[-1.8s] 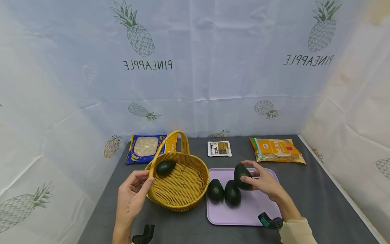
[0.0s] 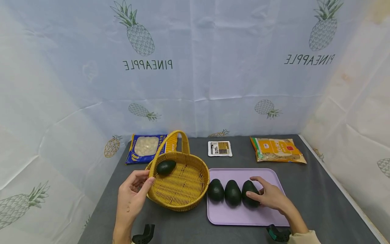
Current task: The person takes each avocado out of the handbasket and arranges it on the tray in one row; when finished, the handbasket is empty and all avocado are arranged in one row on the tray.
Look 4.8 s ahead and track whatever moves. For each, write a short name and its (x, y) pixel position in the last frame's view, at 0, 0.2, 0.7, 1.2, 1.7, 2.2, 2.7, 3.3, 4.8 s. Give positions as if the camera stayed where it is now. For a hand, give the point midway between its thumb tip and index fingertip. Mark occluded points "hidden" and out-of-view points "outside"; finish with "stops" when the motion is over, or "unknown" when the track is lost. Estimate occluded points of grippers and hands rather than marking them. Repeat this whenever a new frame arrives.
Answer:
right hand: (250, 188) (250, 189) (250, 189) (251, 189) (251, 183) (233, 167) (205, 165) (184, 165) (169, 165)

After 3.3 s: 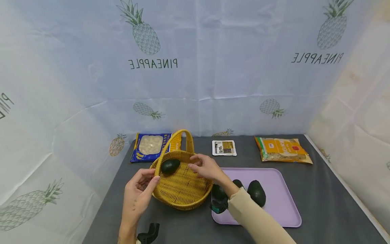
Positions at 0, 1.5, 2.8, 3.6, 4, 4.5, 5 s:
dark green avocado: (170, 166) (169, 166) (167, 169) (165, 171) (167, 171) (177, 166) (183, 166)
right hand: (188, 164) (174, 164) (165, 164) (160, 172) (160, 170) (171, 163) (178, 161)

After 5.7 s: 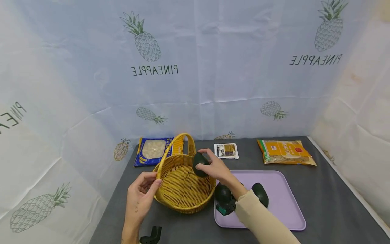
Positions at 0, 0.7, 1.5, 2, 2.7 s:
dark green avocado: (201, 165) (240, 161) (269, 175) (274, 190) (276, 193)
right hand: (197, 160) (238, 154) (267, 169) (273, 184) (274, 186)

